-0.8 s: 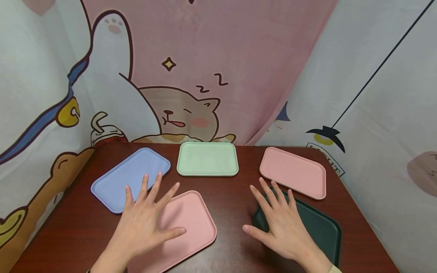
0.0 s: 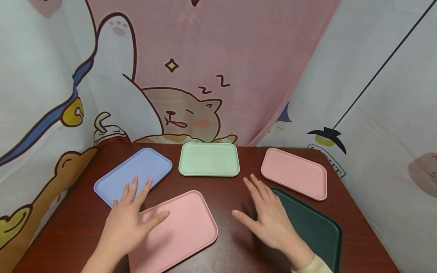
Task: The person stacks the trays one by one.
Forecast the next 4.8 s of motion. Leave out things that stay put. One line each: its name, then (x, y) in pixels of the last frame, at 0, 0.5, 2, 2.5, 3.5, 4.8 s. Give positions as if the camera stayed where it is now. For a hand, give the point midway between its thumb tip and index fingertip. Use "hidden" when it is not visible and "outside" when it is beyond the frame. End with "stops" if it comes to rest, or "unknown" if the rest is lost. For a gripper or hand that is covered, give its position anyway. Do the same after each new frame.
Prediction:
large pink tray: (173, 231) (173, 231) (173, 231) (173, 231) (167, 232) (178, 223)
left hand: (164, 194) (145, 198) (123, 212) (123, 217) (126, 230) (139, 212)
right hand: (243, 194) (236, 192) (222, 188) (218, 194) (214, 199) (223, 204)

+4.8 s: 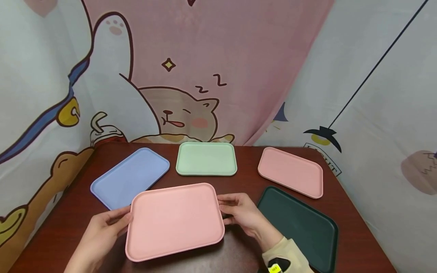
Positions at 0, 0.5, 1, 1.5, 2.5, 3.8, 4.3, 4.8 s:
large pink tray: (175, 221) (184, 213) (195, 206) (202, 204) (209, 204) stops
left hand: (136, 212) (147, 201) (160, 193) (166, 189) (175, 189) (178, 192) stops
right hand: (220, 203) (231, 199) (242, 197) (248, 196) (254, 195) (247, 195) stops

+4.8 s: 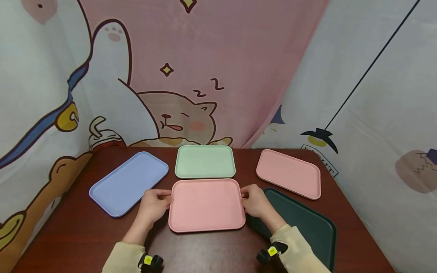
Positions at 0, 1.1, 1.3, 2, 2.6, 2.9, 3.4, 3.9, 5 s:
left hand: (177, 196) (176, 195) (176, 195) (175, 193) (184, 185) (194, 182) (213, 180) (237, 184) (265, 192)
right hand: (244, 200) (242, 200) (242, 200) (246, 196) (259, 186) (271, 188) (296, 192) (319, 199) (346, 224)

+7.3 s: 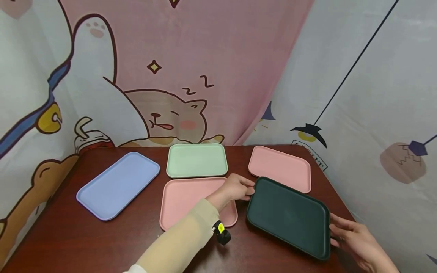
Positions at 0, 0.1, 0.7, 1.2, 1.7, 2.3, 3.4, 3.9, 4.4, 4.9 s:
dark green tray: (288, 217) (288, 216) (281, 208) (271, 203) (258, 198) (246, 196) (225, 193) (218, 193) (212, 194) (208, 195)
left hand: (260, 189) (259, 189) (251, 183) (240, 180) (227, 177) (214, 178) (191, 180) (184, 182) (178, 184) (174, 184)
right hand: (334, 220) (333, 218) (326, 210) (313, 201) (301, 193) (288, 188) (267, 185) (261, 183) (254, 182) (250, 183)

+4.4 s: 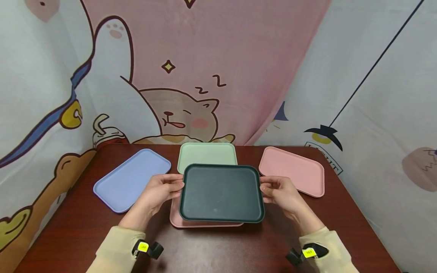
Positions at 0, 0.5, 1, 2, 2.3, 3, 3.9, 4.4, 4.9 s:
dark green tray: (222, 193) (217, 193) (214, 194) (211, 197) (211, 198) (209, 200) stops
left hand: (188, 181) (185, 182) (182, 183) (180, 188) (179, 189) stops
right hand: (265, 183) (260, 183) (256, 184) (252, 188) (252, 190) (250, 192) stops

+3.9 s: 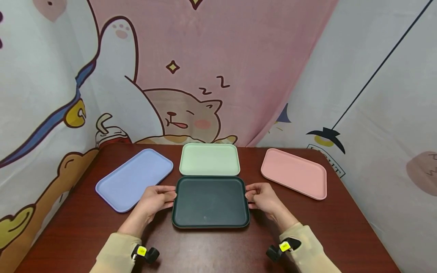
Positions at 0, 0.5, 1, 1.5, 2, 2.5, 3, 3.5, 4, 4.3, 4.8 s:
left hand: (181, 193) (180, 193) (181, 192) (180, 192) (181, 191) (180, 191) (180, 186) (189, 178) (199, 173) (209, 170) (229, 165)
right hand: (251, 194) (250, 193) (250, 194) (250, 194) (250, 194) (251, 193) (259, 189) (272, 186) (290, 185) (304, 185) (319, 186)

